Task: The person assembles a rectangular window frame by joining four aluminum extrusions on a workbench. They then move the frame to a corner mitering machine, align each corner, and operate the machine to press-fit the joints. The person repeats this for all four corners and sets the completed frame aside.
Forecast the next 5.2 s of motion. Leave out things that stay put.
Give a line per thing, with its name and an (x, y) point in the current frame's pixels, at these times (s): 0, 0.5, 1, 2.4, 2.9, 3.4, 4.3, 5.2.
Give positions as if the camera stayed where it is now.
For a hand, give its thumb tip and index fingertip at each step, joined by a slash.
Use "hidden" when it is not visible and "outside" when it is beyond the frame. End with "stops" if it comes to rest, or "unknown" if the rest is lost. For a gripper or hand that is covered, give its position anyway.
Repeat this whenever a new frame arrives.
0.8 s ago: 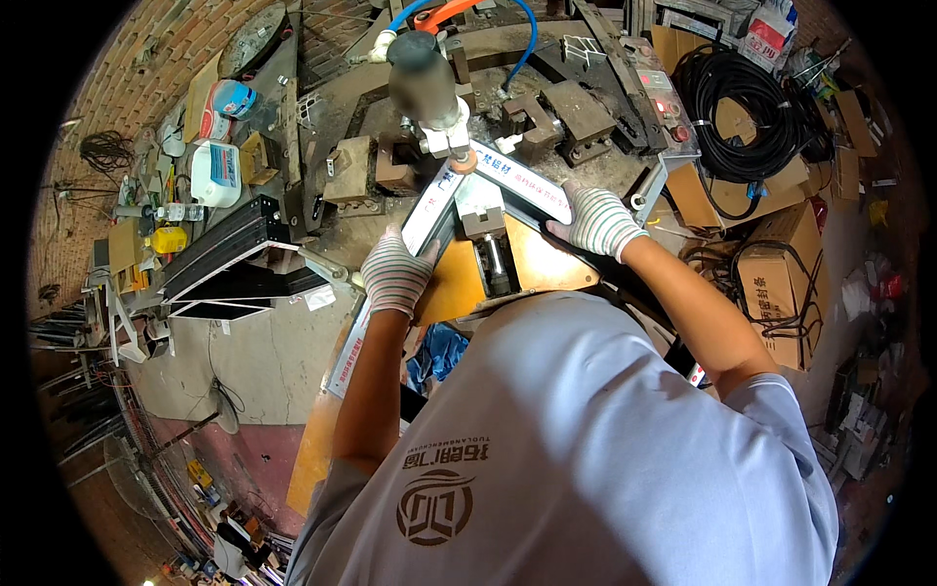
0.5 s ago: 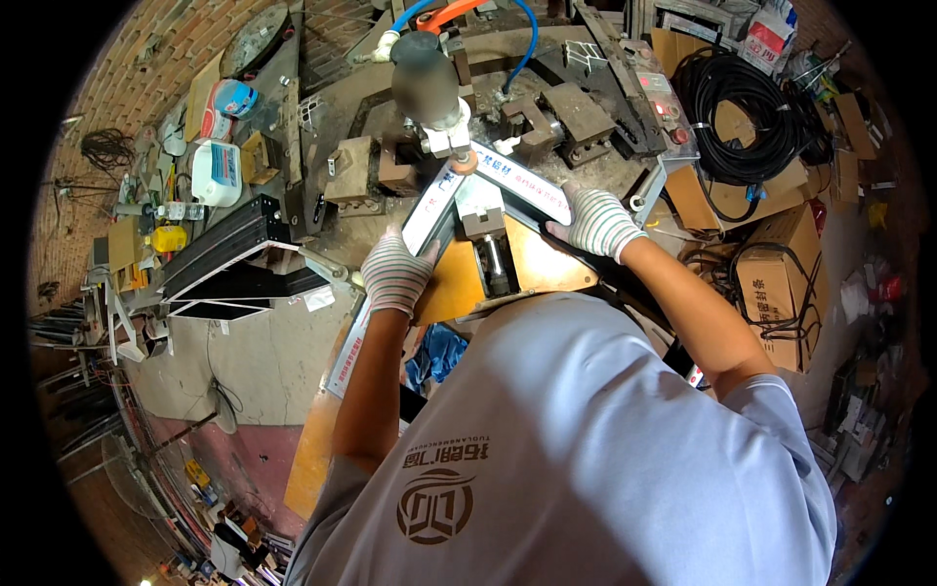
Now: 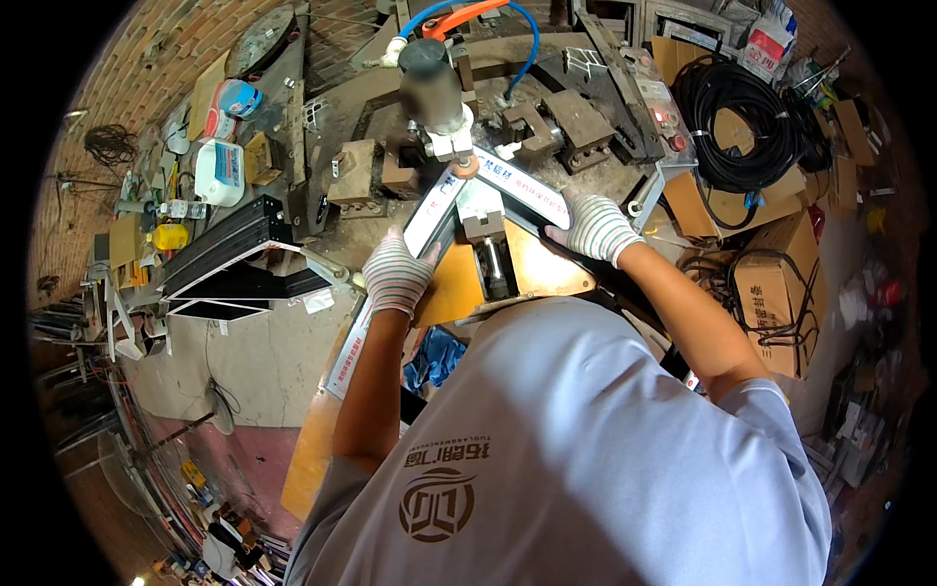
black aluminum window frame with white printed film: (490, 246) (498, 246) (499, 243) (494, 291) (511, 293) (530, 295) (529, 394) (545, 440)
pneumatic clamp cylinder on white swing arm: (438, 100) (438, 100) (427, 108) (370, 118) (370, 118) (370, 118) (370, 118) hidden
left hand: (435, 247)/(403, 240) (432, 226)/(407, 212) (449, 140)/(396, 113) (394, 426)/(378, 423) (386, 421)/(399, 420) (369, 414)/(387, 415) (418, 442)/(412, 441) (481, 467)/(461, 462)

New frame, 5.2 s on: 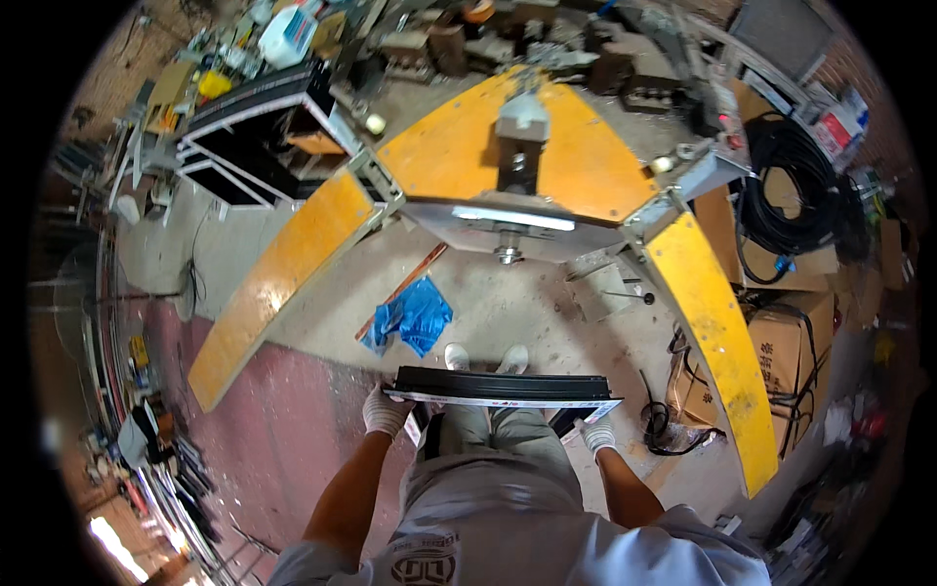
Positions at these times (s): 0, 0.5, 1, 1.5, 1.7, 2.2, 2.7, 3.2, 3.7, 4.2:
black aluminum window frame with white printed film: (501, 398) (484, 380) (470, 395) (442, 425) (434, 448) (439, 497) (436, 506) (351, 506) (251, 455) (202, 380)
left hand: (413, 398)/(392, 384) (427, 380)/(414, 378) (421, 399)/(409, 396) (421, 426)/(409, 420) (417, 454)/(400, 446) outside outside (333, 585)/(340, 585) (250, 521)/(255, 523) (191, 458)/(196, 462)
right hand: (573, 421)/(591, 411) (548, 390)/(560, 382) (533, 427)/(546, 422) (462, 436)/(457, 404) (456, 454)/(451, 426) (453, 503)/(450, 483) (451, 521)/(450, 499) (359, 524)/(360, 493) (258, 478)/(255, 449) (206, 400)/(210, 380)

